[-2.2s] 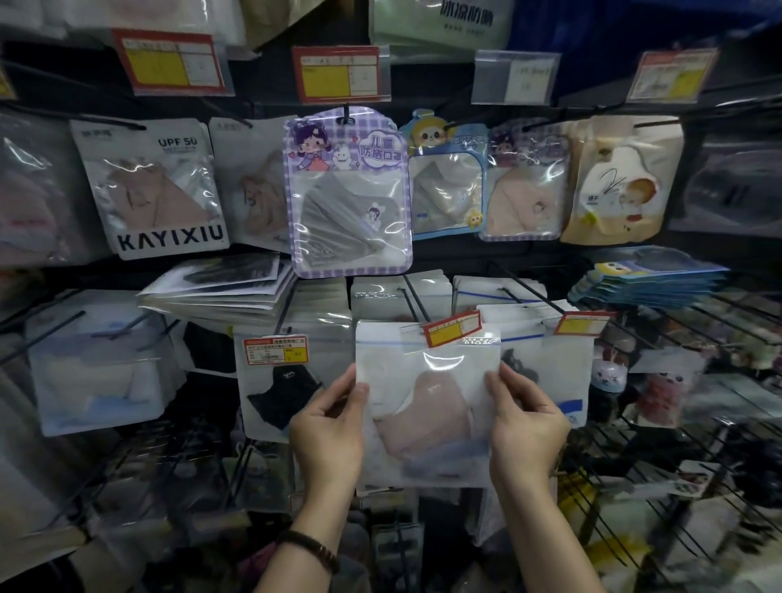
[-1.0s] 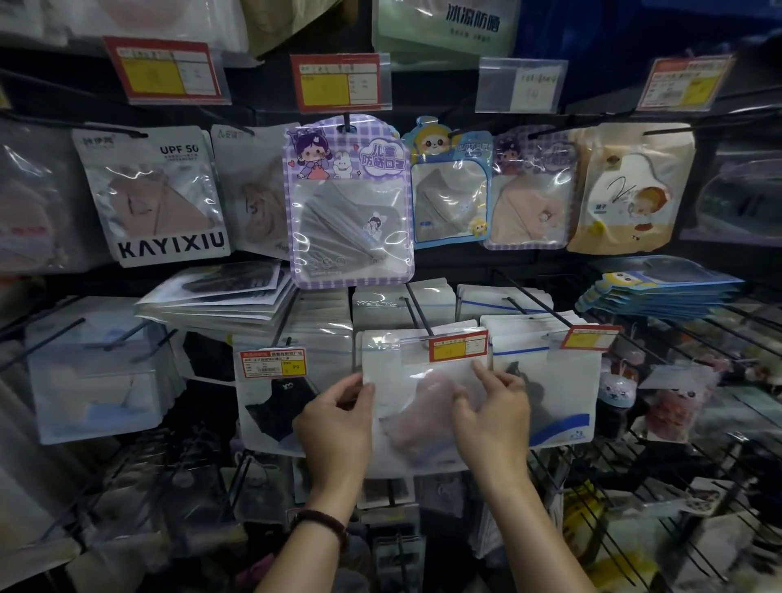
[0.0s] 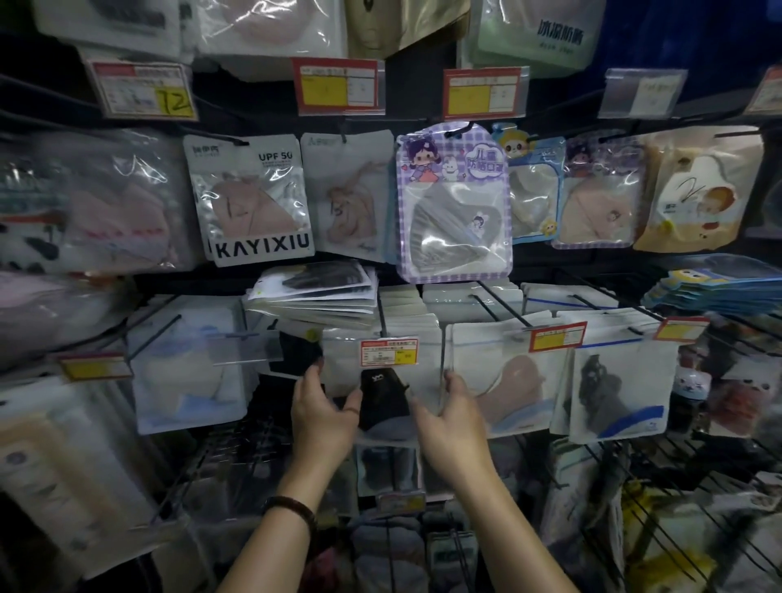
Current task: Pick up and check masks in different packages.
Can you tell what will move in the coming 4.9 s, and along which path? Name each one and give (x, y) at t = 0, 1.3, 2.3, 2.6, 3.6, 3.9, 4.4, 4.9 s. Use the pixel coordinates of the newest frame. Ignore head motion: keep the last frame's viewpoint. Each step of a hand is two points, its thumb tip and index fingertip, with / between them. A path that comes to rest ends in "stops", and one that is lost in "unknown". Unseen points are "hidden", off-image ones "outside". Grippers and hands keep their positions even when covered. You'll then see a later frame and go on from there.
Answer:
white package with black mask: (381, 389) (377, 435) (507, 450) (524, 417) (505, 395) (507, 388) stops
left hand: (357, 388)/(326, 361) (317, 408)/(306, 392) (449, 417)/(439, 400) (463, 395)/(451, 381) (459, 376)/(459, 366) (454, 378)/(456, 370) (372, 396)/(339, 374) (367, 378)/(343, 367)
right hand: (415, 392)/(449, 363) (449, 401)/(448, 395) (579, 418)/(585, 402) (592, 388)/(599, 375) (529, 372)/(547, 349) (502, 392)/(523, 368) (412, 391)/(434, 356) (406, 385)/(425, 374)

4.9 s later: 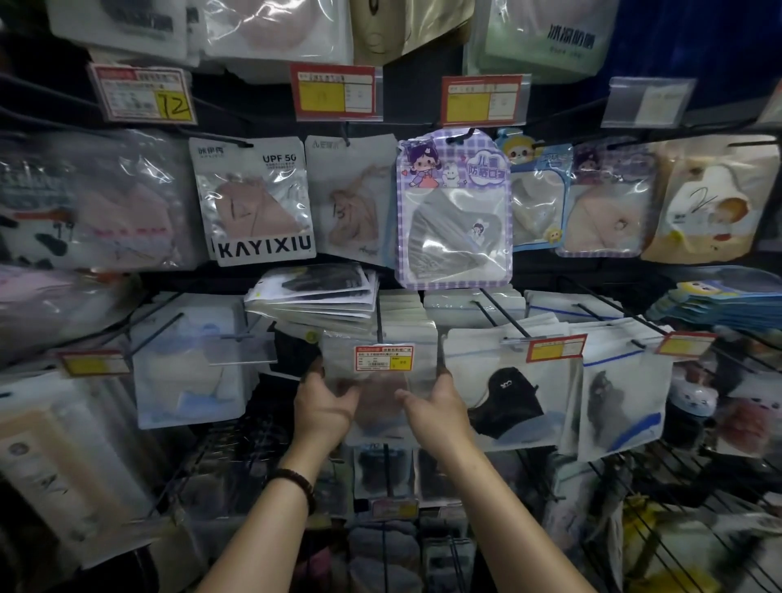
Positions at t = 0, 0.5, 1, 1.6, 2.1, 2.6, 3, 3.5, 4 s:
bunch of white packages with pink masks: (379, 389) (377, 404) (373, 419) (378, 400) (377, 432) (393, 482) (429, 503) (521, 505) (568, 528)
left hand: (363, 382)/(340, 370) (338, 383)/(327, 374) (320, 388)/(316, 375) (327, 380)/(320, 372) (312, 399)/(314, 375) (325, 451)/(323, 424) (369, 505)/(363, 487) (430, 451)/(428, 436) (484, 465)/(488, 480)
right hand: (401, 390)/(422, 380) (404, 385)/(422, 376) (434, 384)/(433, 379) (406, 388)/(427, 381) (439, 395)/(435, 386) (449, 440)/(450, 424) (466, 540)/(473, 512) (545, 539)/(548, 492) (618, 553)/(603, 509)

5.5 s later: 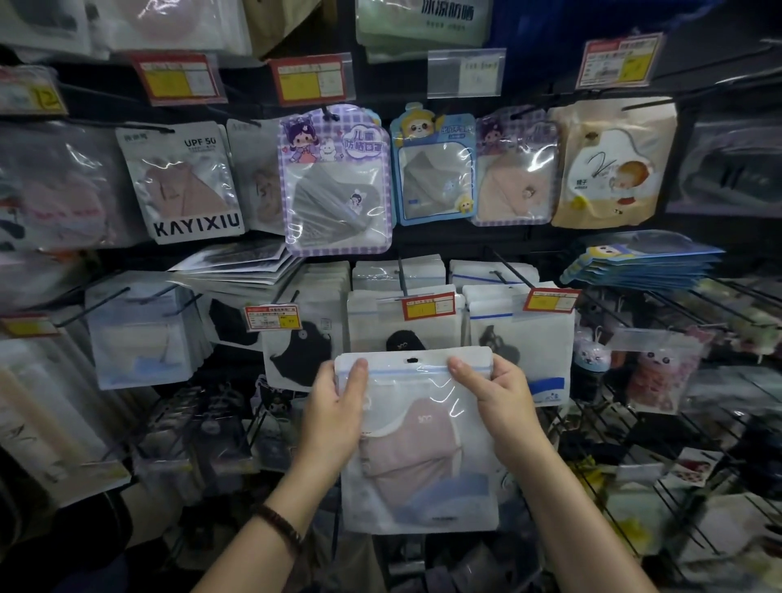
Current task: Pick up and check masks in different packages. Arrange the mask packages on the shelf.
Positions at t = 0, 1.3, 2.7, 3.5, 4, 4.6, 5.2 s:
bunch of white packages with pink masks: (417, 443) (402, 372) (400, 360) (411, 349) stops
blue cartoon packages with dark gray mask: (650, 246) (650, 246) (650, 246) (650, 246) (657, 244) (663, 246) (679, 257)
left hand: (362, 360)/(359, 369) (355, 308)/(359, 323) (403, 395)/(393, 342) (672, 277)/(654, 282) (641, 275)/(639, 232) (621, 264)/(646, 243) (600, 249)/(633, 204)
right hand: (454, 362)/(450, 359) (444, 305)/(440, 309) (412, 379)/(426, 337) (720, 274)/(709, 265) (714, 251)/(723, 261) (715, 245)/(710, 251) (714, 251)/(688, 249)

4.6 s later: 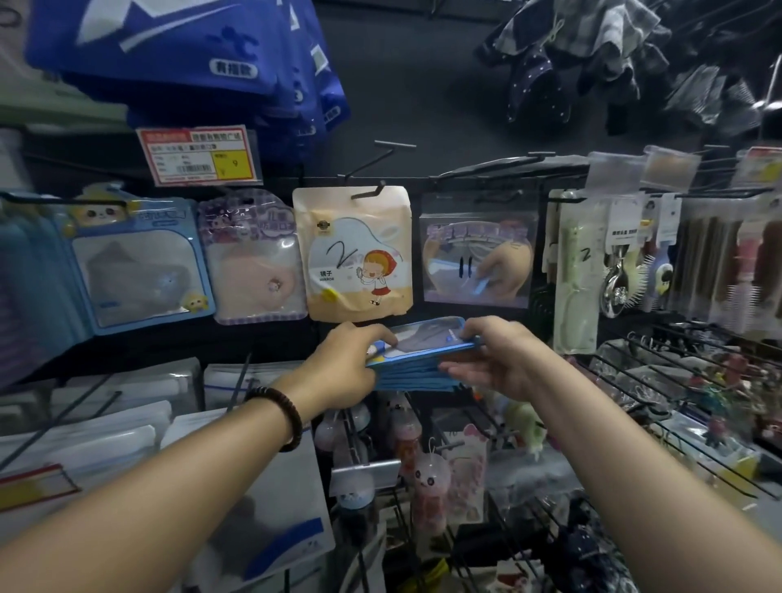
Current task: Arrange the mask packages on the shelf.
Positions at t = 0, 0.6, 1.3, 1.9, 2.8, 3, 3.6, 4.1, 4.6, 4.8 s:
blue cartoon packages with dark gray mask: (422, 340) (387, 373) (157, 390) (64, 361) (40, 296) (51, 301) (62, 282) (67, 273) stops
blue cartoon packages with cream mask: hidden hidden (177, 372) (177, 372) (177, 372) (177, 372) (177, 372) (177, 372) (401, 348) (412, 348)
left hand: (368, 369)/(396, 341) (291, 372)/(328, 313) (71, 345)/(83, 335) outside outside outside (35, 280)/outside (204, 341)/(192, 301) (389, 386)/(393, 341) (395, 394)/(404, 338)
right hand: (460, 341)/(463, 345) (414, 368)/(396, 364) (203, 368)/(241, 329) (114, 278)/(135, 262) (97, 216)/(117, 193) (99, 220)/(112, 206) (41, 245)/(118, 210) (333, 325)/(332, 321) (479, 358)/(473, 360) (483, 355)/(484, 356)

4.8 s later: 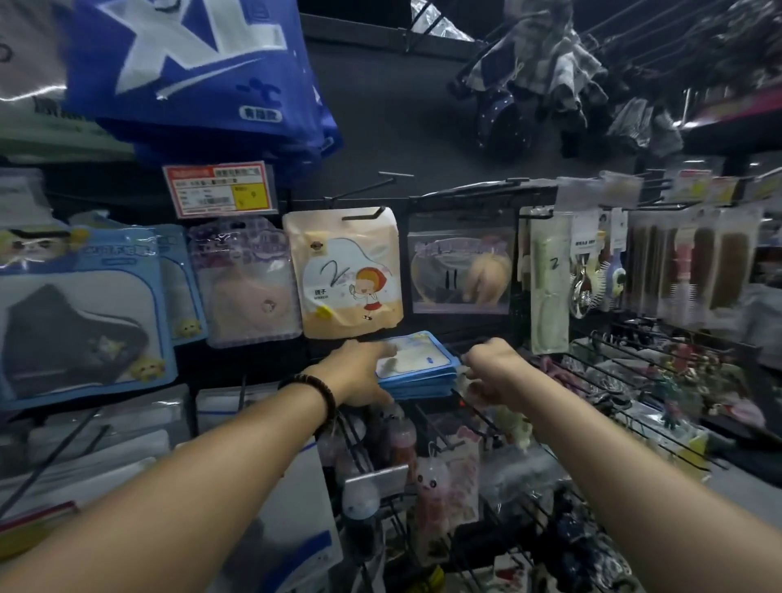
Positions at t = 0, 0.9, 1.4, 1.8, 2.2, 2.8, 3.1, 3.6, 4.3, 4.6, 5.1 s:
blue cartoon packages with cream mask: (413, 357) (388, 354) (295, 377) (107, 419) outside outside outside (7, 330) (63, 328) (76, 319) (76, 316)
left hand: (394, 403)/(397, 349) (357, 345)/(376, 332) (172, 337)/(182, 320) (80, 365)/(93, 352) outside/(4, 345) outside outside outside outside outside (101, 341)/(93, 336)
right hand: (471, 360)/(471, 361) (425, 359)/(416, 354) (340, 377)/(345, 368) (210, 393)/(275, 374) (87, 341)/(117, 291) (126, 327)/(105, 308) (108, 295)/(122, 270) (126, 273)/(142, 249) (130, 277)/(142, 252) (97, 284)/(125, 245) (249, 326)/(256, 314)

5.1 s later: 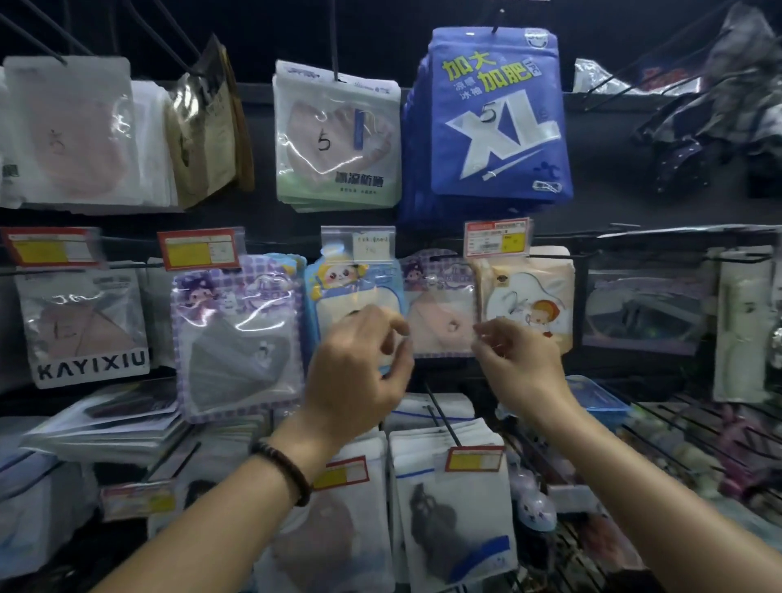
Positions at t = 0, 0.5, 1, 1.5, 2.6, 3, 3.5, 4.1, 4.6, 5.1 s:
blue cartoon packages with navy mask: (594, 395) (581, 395) (574, 396) (568, 391) (503, 407) (448, 433) (412, 442) (391, 423) (364, 364) (363, 327)
left hand: (412, 341)/(410, 337) (559, 416)/(559, 395) (551, 423)/(564, 388) (539, 399)/(563, 382) (473, 393)/(473, 381) (403, 413)/(409, 390) (358, 404)/(346, 374) (332, 380)/(313, 356) (306, 318)/(280, 296) (314, 287)/(312, 265)
right hand: (483, 341)/(480, 332) (647, 405)/(643, 406) (638, 404)/(625, 412) (611, 394)/(614, 400) (532, 427)/(525, 407) (499, 415)/(518, 381) (453, 406)/(463, 373) (436, 385)/(457, 354) (405, 319)/(418, 301) (405, 290)/(414, 271)

